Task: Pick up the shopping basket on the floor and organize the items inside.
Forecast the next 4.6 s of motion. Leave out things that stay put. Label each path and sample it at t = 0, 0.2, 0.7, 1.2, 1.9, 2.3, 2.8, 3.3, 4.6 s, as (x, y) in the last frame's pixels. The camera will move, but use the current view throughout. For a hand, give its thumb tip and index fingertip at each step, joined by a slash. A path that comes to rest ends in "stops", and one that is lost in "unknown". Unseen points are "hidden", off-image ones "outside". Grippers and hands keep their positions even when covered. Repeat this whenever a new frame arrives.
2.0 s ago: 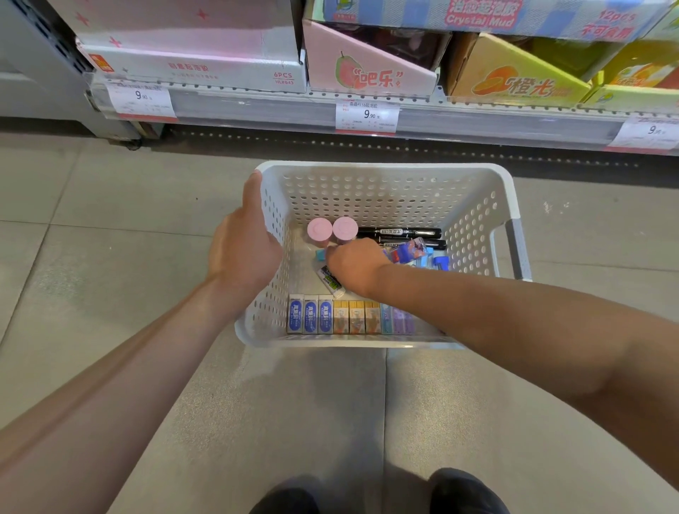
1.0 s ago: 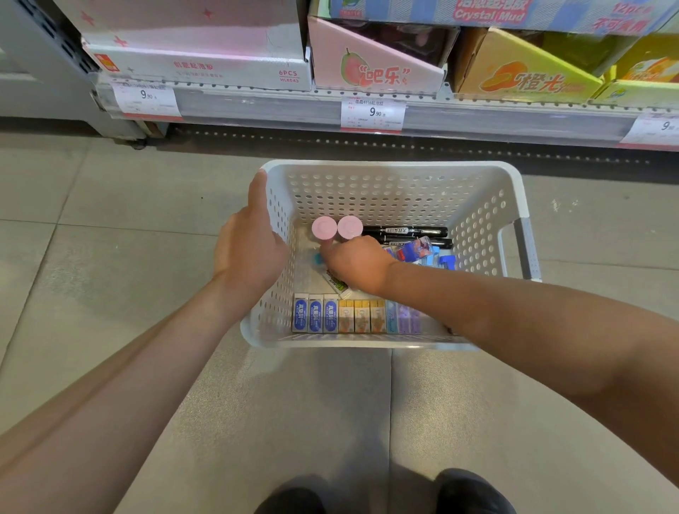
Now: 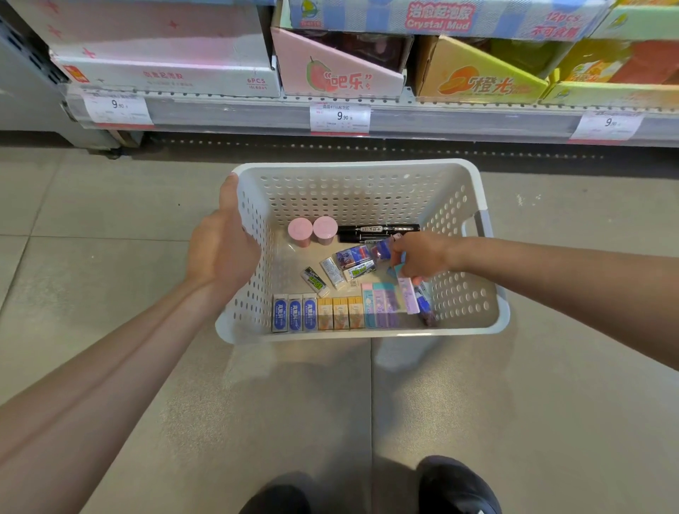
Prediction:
purple eraser with teal end: (406, 289) (435, 280) hidden hidden hidden hidden (408, 296) (403, 307) (402, 305)
blue and pink cartoon eraser pack: (424, 305) (424, 305) (424, 315) hidden hidden (321, 263) stops
light blue pencil sharpener: (397, 272) (397, 272) (397, 272) (397, 272) (397, 272) (397, 272) (397, 272) (397, 272) (381, 270)
right hand: (403, 268)/(394, 268) (408, 272)/(418, 282) (413, 288)/(416, 281) (396, 274)/(389, 266) (335, 267)/(321, 256) (386, 233)/(390, 257) (413, 280)/(414, 282) (408, 286)/(406, 274) (386, 272)/(394, 263)

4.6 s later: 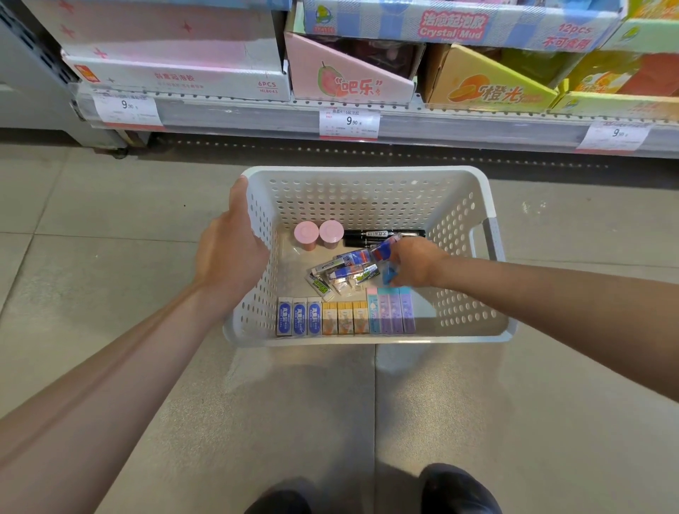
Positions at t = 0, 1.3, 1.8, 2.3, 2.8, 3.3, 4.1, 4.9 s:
light blue pencil sharpener: (410, 259) (410, 259) (410, 259) (410, 259) hidden hidden (410, 262) (405, 273)
right hand: (391, 277)/(399, 268) (400, 266)/(395, 261) (399, 270)/(386, 260) (422, 229)/(411, 235) (418, 247)/(415, 239) (412, 253)/(411, 252) (418, 267)/(409, 254) (417, 268)/(400, 254)

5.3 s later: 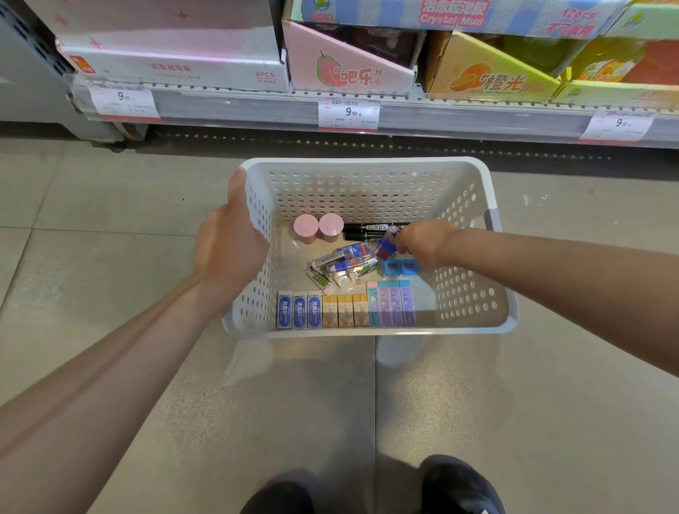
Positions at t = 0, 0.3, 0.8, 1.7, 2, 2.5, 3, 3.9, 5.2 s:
blue and pink cartoon eraser pack: (328, 260) (328, 260) (328, 260) (328, 260) (328, 260) (328, 260) (328, 260) (328, 260) (284, 268)
right hand: (421, 264)/(404, 247) (429, 243)/(420, 234) (424, 252)/(410, 241) (430, 272)/(406, 255) (423, 282)/(406, 268) (427, 251)/(425, 239) (425, 266)/(416, 245) (390, 241)/(383, 243) (309, 267)/(304, 264)

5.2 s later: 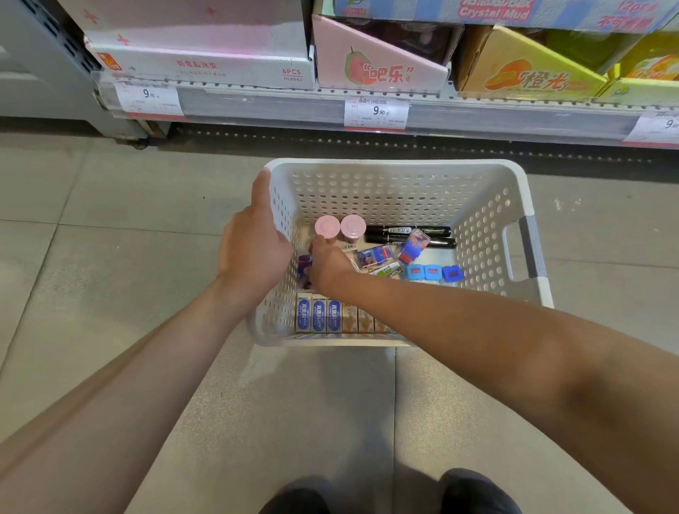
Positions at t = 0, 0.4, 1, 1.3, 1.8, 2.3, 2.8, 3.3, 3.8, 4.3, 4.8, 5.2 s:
blue and pink cartoon eraser pack: (375, 256) (375, 256) (358, 270) (349, 277) (334, 289) (340, 261) (342, 272) (359, 280) (344, 278) (325, 273) stops
right hand: (329, 270)/(324, 266) (321, 278)/(316, 258) (380, 253)/(370, 252) (379, 251)/(362, 242) (333, 300)/(328, 278) (332, 273)/(335, 259) (334, 272)/(340, 261) (352, 276)/(351, 274) (341, 280)/(344, 269) (337, 268)/(331, 252) (348, 265)/(339, 260) (423, 234)/(414, 236)

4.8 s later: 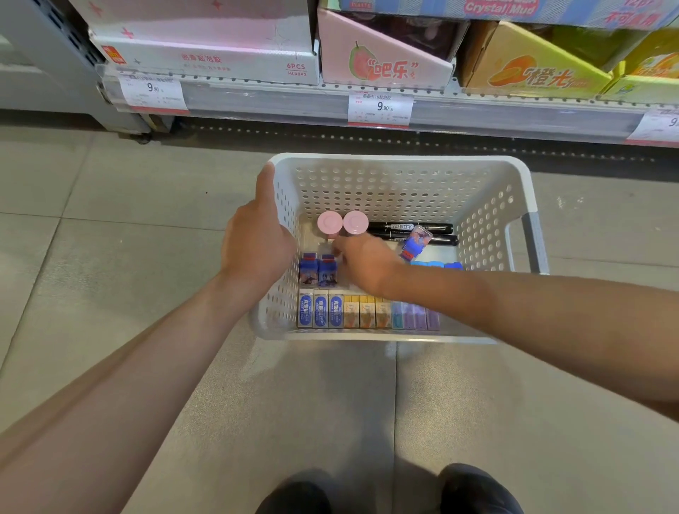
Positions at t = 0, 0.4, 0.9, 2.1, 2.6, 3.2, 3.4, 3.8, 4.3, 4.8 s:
blue and pink cartoon eraser pack: (416, 243) (412, 251) (410, 252) (359, 297) (356, 257) (346, 270) stops
white eraser with green label: (349, 274) (349, 274) (349, 274) (349, 274) (349, 274) (349, 274) (349, 274) (349, 274) (369, 259) (370, 244)
right hand: (350, 261)/(341, 256) (425, 231)/(416, 233) (420, 231)/(404, 225) (363, 297)/(342, 278) (352, 262)/(356, 264) (359, 266)/(360, 255) (364, 266)/(357, 257) (387, 255)/(375, 249) (371, 277)/(369, 241) (367, 264)/(361, 241)

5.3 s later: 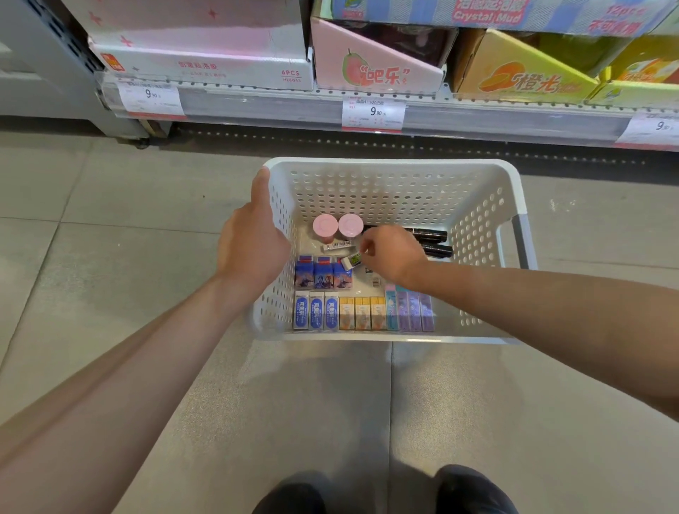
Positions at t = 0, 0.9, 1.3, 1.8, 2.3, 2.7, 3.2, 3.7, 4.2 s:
white eraser with green label: (352, 261) (371, 267) (360, 272) (359, 278) stops
white eraser with green label: hidden hidden hidden (380, 259) (376, 256) (374, 254) (370, 250) (373, 265) (372, 277)
right hand: (366, 251)/(361, 253) (366, 251)/(367, 251) (372, 255)/(361, 255) (392, 233)/(379, 240) (384, 267)/(369, 258) (385, 264)/(368, 257) (370, 248)/(363, 241) (374, 262)/(358, 253) (369, 267)/(368, 257)

